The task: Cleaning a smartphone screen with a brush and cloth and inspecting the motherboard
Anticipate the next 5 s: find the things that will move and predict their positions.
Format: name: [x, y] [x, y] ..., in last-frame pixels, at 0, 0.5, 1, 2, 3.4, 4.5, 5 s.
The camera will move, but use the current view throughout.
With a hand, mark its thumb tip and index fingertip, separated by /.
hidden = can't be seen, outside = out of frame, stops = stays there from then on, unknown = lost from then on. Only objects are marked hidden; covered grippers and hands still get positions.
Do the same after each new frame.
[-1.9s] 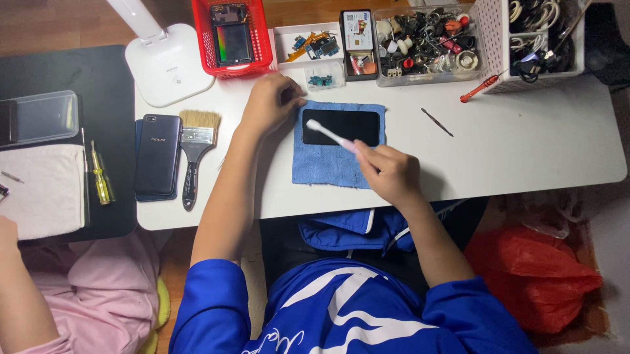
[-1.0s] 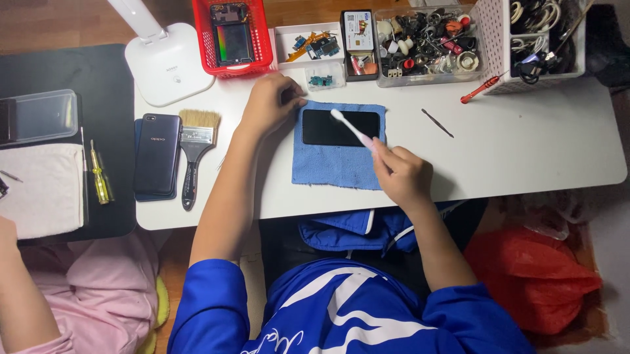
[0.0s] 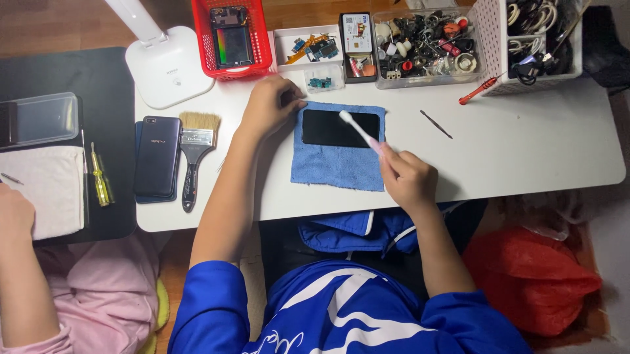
pink and white toothbrush: [372, 143] [360, 163] [377, 145] [381, 157] [414, 159] [371, 136] [508, 105]
right hand: [384, 158]/[378, 147] [378, 169]/[369, 160] [390, 160]/[385, 149] [396, 168]/[389, 156] [421, 172]/[417, 160] [384, 151]/[379, 139] [458, 114]/[476, 101]

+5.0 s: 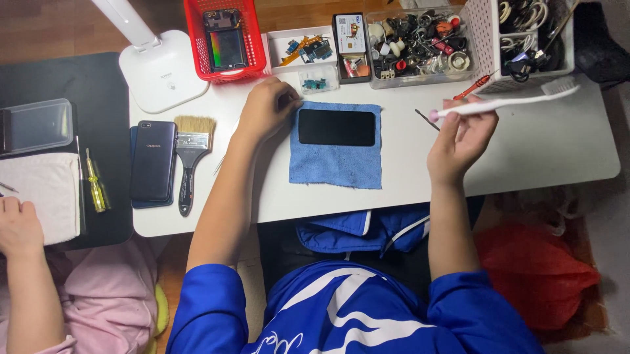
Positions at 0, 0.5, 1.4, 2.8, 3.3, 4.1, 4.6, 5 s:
pink and white toothbrush: [502, 102] [428, 71] stops
left hand: [299, 104]/[297, 98] [299, 104]/[295, 100] [327, 136]/[313, 110] [317, 102]/[300, 122] [312, 115]/[304, 125] [312, 110]/[311, 110] [312, 122]/[309, 116] [312, 131]/[309, 124]
right hand: [453, 112]/[470, 99] [441, 91]/[497, 60] [349, 146]/[346, 111] [353, 150]/[348, 111] [375, 121]/[367, 114] [386, 110]/[384, 102] [378, 112]/[372, 107] [377, 116]/[369, 111]

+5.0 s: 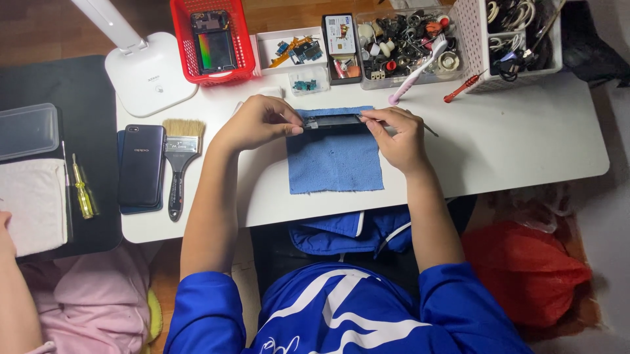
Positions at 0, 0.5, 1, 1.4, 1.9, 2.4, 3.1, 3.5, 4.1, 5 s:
small teal circuit board: [304, 85] [304, 85] [304, 85] [304, 85] [304, 85] [306, 84] [372, 108] [370, 118] stops
left hand: [304, 134]/[300, 126] [302, 136]/[298, 117] [301, 157]/[301, 117] [300, 156]/[299, 119] [304, 144]/[299, 116] [299, 96]/[298, 87] [357, 135]/[348, 121] [354, 144]/[344, 113] stops
right hand: [368, 118]/[360, 112] [382, 113]/[375, 108] [376, 118]/[370, 112] [376, 123]/[366, 119] [373, 125]/[367, 113] [373, 124]/[367, 113] [379, 105]/[377, 112] [376, 107]/[376, 112] [369, 112]/[374, 118] [367, 115]/[364, 108]

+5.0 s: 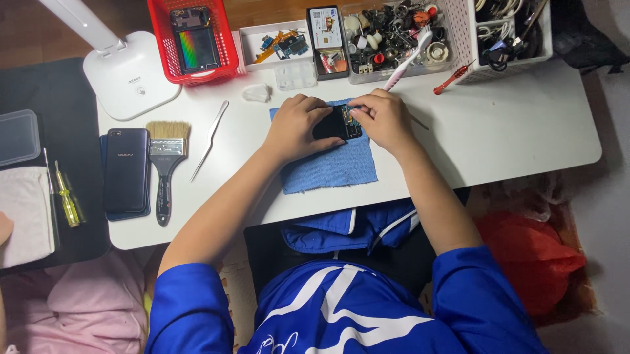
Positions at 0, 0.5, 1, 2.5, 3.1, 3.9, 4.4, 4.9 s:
dark blue phone motherboard: [292, 45] [292, 45] [292, 45] [293, 36] [316, 98] [326, 61] [321, 65] [317, 72]
small black camera module: hidden hidden hidden hidden hidden [281, 34] [290, 72] [288, 72]
left hand: [340, 141]/[331, 111] [340, 141]/[331, 111] [340, 140]/[330, 110] [293, 42]/[283, 34] [304, 85]/[304, 82] [276, 33]/[279, 27] [284, 70]/[285, 59] [289, 74]/[274, 53]
right hand: [355, 111]/[351, 103] [353, 113]/[353, 101] [353, 112]/[353, 103] [345, 139]/[344, 101] [323, 100]/[323, 101] [335, 61]/[335, 72] [332, 64]/[331, 73] [329, 69]/[327, 77]

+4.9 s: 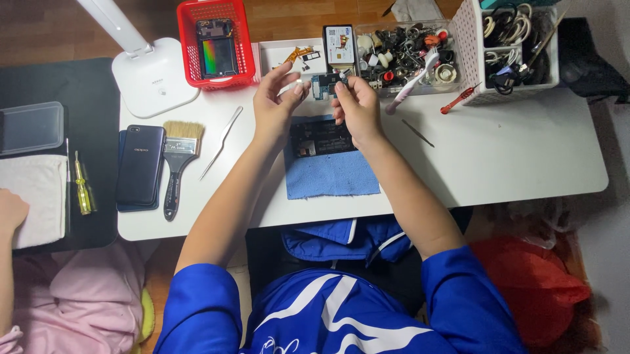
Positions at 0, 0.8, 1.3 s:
dark blue phone motherboard: [328, 86] [319, 90] [316, 91]
right hand: [339, 83]/[337, 90] [328, 91]/[326, 96] [323, 95]/[324, 98]

